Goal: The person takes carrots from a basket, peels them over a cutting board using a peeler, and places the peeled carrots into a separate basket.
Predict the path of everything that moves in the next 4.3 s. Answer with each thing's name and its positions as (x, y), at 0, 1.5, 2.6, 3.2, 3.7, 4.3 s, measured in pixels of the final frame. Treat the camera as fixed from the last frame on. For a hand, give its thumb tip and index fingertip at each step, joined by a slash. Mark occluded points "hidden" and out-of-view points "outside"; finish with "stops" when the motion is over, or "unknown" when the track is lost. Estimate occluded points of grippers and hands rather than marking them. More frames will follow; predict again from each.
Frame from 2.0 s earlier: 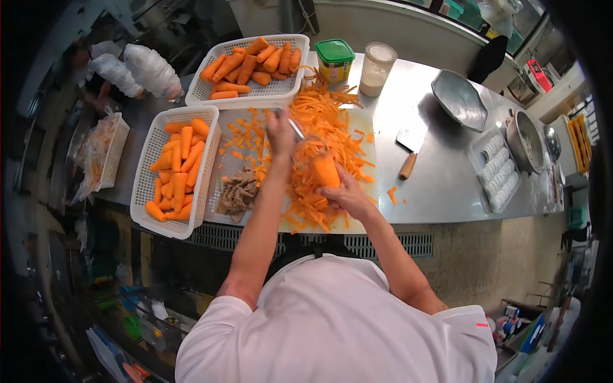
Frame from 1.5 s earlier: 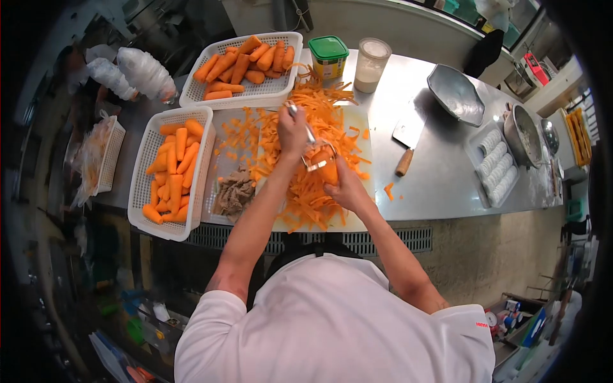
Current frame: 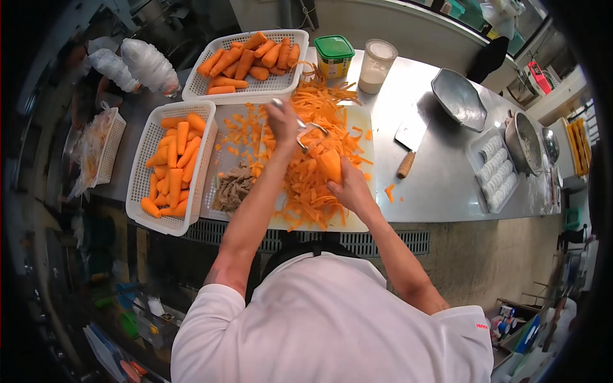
metal Y-shaped peeler: (304, 128) (310, 134) (300, 135) (241, 170) (252, 198) (262, 201)
thick tapered carrot: (330, 166) (332, 163) (325, 166) (267, 153) (190, 147) (190, 147)
long thick carrot: (284, 53) (284, 53) (284, 53) (284, 53) (284, 53) (276, 84)
left hand: (286, 97)/(285, 104) (299, 103)/(297, 113) (278, 103)/(279, 112) (223, 148)/(225, 154) (226, 199)/(231, 202) (240, 206)/(242, 206)
right hand: (331, 183)/(337, 162) (336, 179)/(341, 157) (321, 182)/(325, 153) (249, 166)/(252, 143) (254, 72)/(252, 57) (276, 89)/(267, 76)

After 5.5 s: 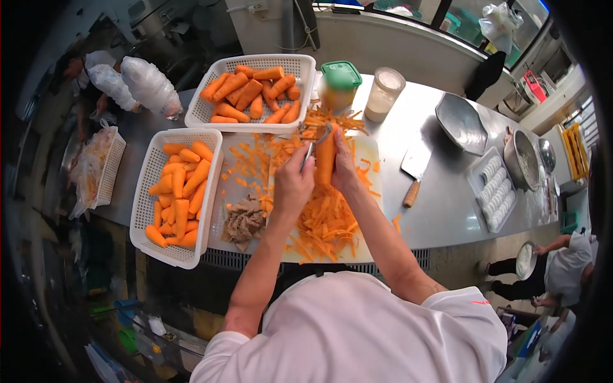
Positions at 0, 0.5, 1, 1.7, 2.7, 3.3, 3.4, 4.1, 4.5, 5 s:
metal Y-shaped peeler: (311, 144) (331, 153) (323, 162) (315, 169) (323, 202) (313, 171) (315, 164) (315, 167) (313, 167) (321, 170)
long thick carrot: (325, 158) (340, 165) (336, 164) (339, 166) (345, 163) (340, 167) stops
left hand: (311, 158)/(308, 143) (331, 169)/(329, 154) (326, 180)/(324, 165) (316, 182)/(314, 168) (323, 218)/(321, 203) (313, 183)/(311, 171) (317, 181)/(315, 168) (318, 180)/(315, 168) (318, 181)/(314, 169) (322, 189)/(319, 175)
right hand: (338, 128)/(318, 135) (359, 141)/(338, 141) (357, 142)/(334, 140) (359, 144)/(337, 143) (361, 145)/(339, 145) (353, 142)/(332, 146) (347, 144)/(327, 148) (353, 146)/(331, 149) stops

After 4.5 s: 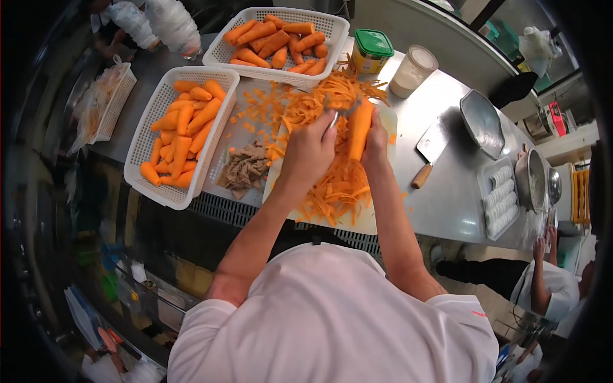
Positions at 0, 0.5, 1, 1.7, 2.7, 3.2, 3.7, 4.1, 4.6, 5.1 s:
metal Y-shaped peeler: (335, 115) (343, 120) (335, 164) (334, 118) (304, 114) (301, 112) (318, 121) (295, 105) (316, 126) (313, 116)
long thick carrot: (359, 130) (358, 129) (365, 120) (351, 125) (335, 163) (333, 150) (332, 149) (336, 153) (331, 156) (330, 154)
left hand: (337, 130)/(335, 117) (340, 139)/(339, 125) (333, 168)/(334, 152) (334, 136)/(333, 123) (286, 86)/(289, 93) (287, 80)/(289, 87) (296, 86)/(295, 93) (281, 78)/(277, 84) (296, 90)/(295, 96) (303, 87)/(295, 92)
right hand: (382, 108)/(359, 106) (380, 106)/(356, 104) (388, 105)/(365, 100) (370, 103)/(348, 100) (328, 178)/(325, 155) (330, 169)/(332, 139) (333, 167)/(338, 142) (335, 171)/(342, 147) stops

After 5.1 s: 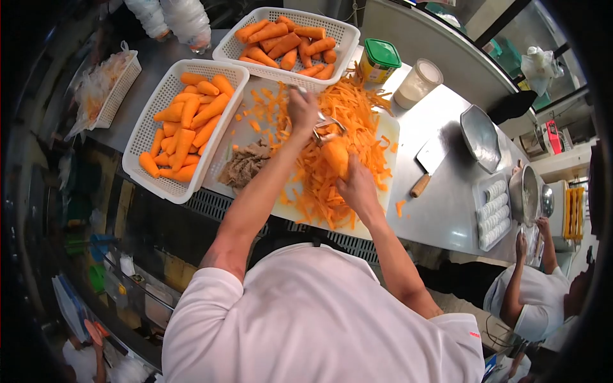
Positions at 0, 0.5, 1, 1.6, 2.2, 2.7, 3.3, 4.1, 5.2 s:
metal Y-shaped peeler: (322, 120) (308, 114) (307, 115) (318, 121) (301, 104) (235, 152) (259, 165) (338, 123) (350, 114)
long thick carrot: (336, 158) (338, 164) (337, 162) (334, 160) (338, 160) (255, 110) (183, 85) stops
medium tapered carrot: (311, 70) (311, 70) (311, 70) (311, 70) (311, 70) (311, 70) (311, 64) (360, 108) (358, 131)
left hand: (314, 90)/(306, 95) (297, 92)/(297, 100) (298, 89)/(297, 97) (308, 92)/(306, 96) (283, 80)/(283, 87) (228, 140)/(223, 140) (236, 162)/(237, 164) (337, 150)/(338, 133) (347, 132)/(348, 119)
right hand: (341, 179)/(351, 150) (331, 181)/(337, 156) (337, 185)/(349, 152) (332, 181)/(341, 160) (339, 178)/(350, 146) (253, 122)/(260, 98) (302, 79)/(295, 73) (384, 92)/(361, 93) (379, 109)/(357, 107)

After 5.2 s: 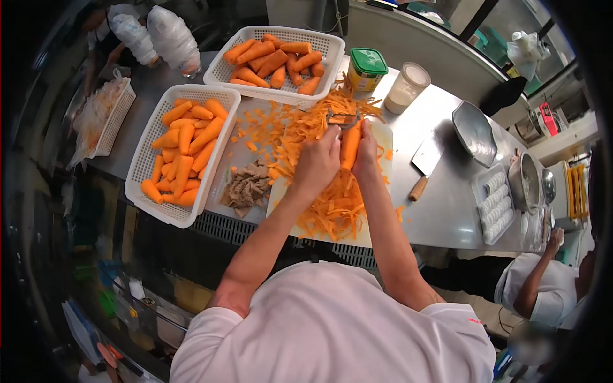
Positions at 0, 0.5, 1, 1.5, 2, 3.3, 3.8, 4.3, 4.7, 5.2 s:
metal Y-shaped peeler: (339, 129) (340, 160) (333, 172) (344, 151) (342, 132) (346, 150) (340, 177) (345, 162) (345, 182) (341, 161)
medium tapered carrot: (351, 144) (361, 133) (355, 140) (367, 123) (358, 138) (363, 133) (365, 138) (365, 131) (366, 137) (367, 132)
left hand: (338, 148)/(338, 134) (337, 179)/(337, 166) (331, 180)/(333, 165) (338, 166)/(340, 150) (342, 149)/(342, 135) (341, 168)/(342, 154) (334, 179)/(336, 165) (341, 179)/(344, 166) (339, 193)/(340, 180) (339, 179)/(339, 167)
right hand: (369, 120)/(347, 120) (380, 121)/(359, 119) (375, 125)/(357, 122) (391, 112)/(373, 106) (380, 113)/(356, 115) (381, 117)/(359, 115) (387, 122)/(366, 117) stops

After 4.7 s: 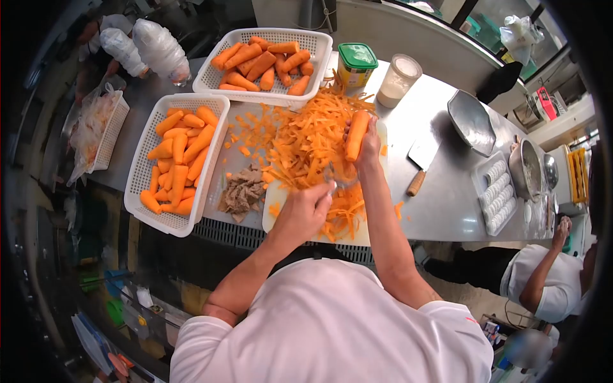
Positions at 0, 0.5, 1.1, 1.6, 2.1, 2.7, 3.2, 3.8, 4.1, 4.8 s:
metal Y-shaped peeler: (334, 184) (329, 162) (332, 123) (335, 121) (300, 166) (310, 136) (320, 141) (321, 141) (328, 148) (302, 126)
medium tapered carrot: (356, 135) (357, 130) (347, 140) (348, 138) (361, 137) (337, 177) (345, 175) (345, 174) (342, 176) (348, 175)
left hand: (329, 196)/(330, 182) (328, 181)/(328, 169) (331, 131)/(331, 117) (332, 131)/(332, 119) (288, 184)/(290, 171) (300, 107)/(300, 115) (305, 108)/(306, 118) (309, 110)/(309, 120) (311, 107)/(310, 116) (287, 103)/(284, 110)
right hand: (378, 115)/(355, 114) (380, 114)/(356, 113) (363, 117)/(340, 118) (364, 116)/(342, 116) (374, 118)/(355, 117) (339, 197)/(330, 174) (348, 191)/(337, 176) (345, 195)/(340, 173) (340, 199)/(337, 170) (351, 191)/(360, 160)

